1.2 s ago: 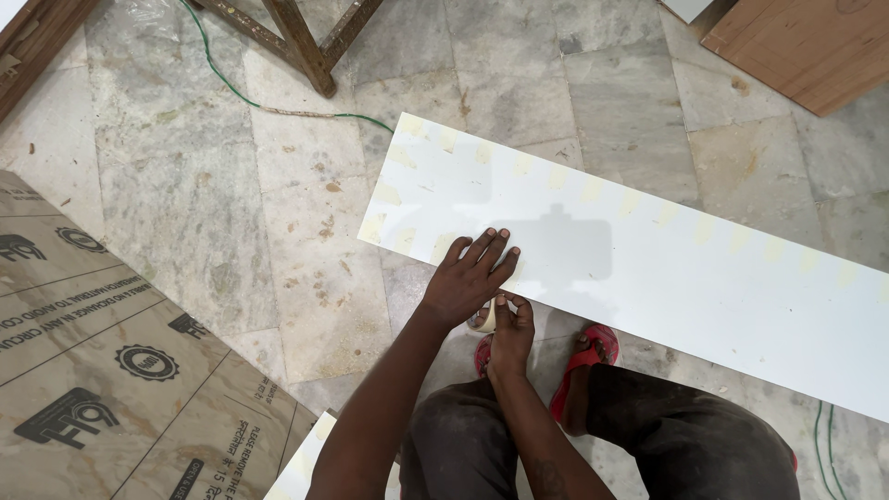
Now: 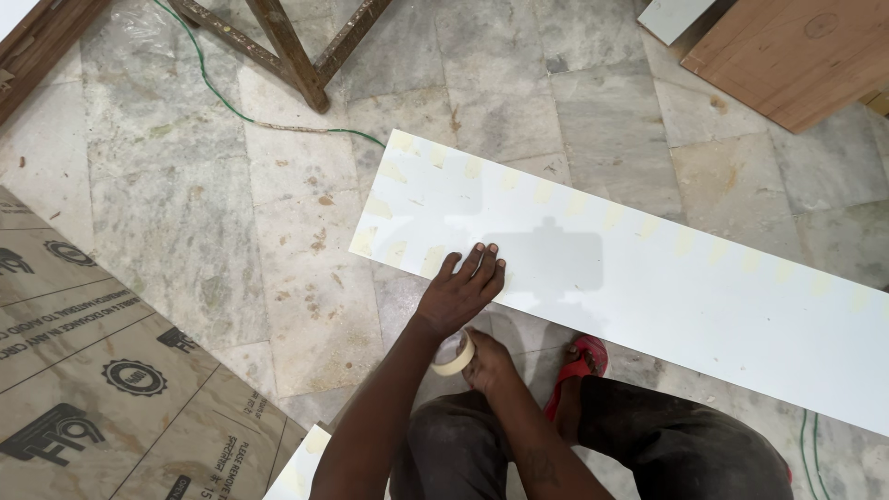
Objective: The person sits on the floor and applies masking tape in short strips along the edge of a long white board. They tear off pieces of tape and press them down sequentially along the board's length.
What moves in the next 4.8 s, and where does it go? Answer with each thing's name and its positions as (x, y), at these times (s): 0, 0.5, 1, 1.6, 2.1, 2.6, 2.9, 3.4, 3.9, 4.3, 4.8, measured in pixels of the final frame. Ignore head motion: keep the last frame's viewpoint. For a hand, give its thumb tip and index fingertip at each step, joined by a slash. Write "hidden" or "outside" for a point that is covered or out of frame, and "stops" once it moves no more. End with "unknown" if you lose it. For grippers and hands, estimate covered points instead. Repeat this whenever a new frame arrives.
roll of masking tape: (453, 354) (495, 405) (508, 403) (495, 413) (483, 410) (479, 406) (485, 383) (478, 348) (483, 384) (509, 382) (518, 387)
left hand: (486, 286)/(498, 263) (498, 362)/(499, 318) (521, 367)/(510, 366) (519, 342)/(512, 342) (510, 349)/(508, 314) (512, 392)/(521, 333) (514, 359)/(528, 315) (502, 324)/(519, 287) (490, 307)/(515, 282) (523, 375)/(515, 358) (562, 327)/(557, 327)
right hand: (472, 326)/(465, 335) (497, 399)/(501, 380) (510, 391)/(531, 363) (505, 396)/(509, 384) (495, 391)/(491, 382) (498, 381)/(489, 383) (506, 354)/(497, 357) (500, 324)/(490, 324) (496, 365)/(496, 352) (503, 389)/(517, 353) (530, 371)/(535, 355)

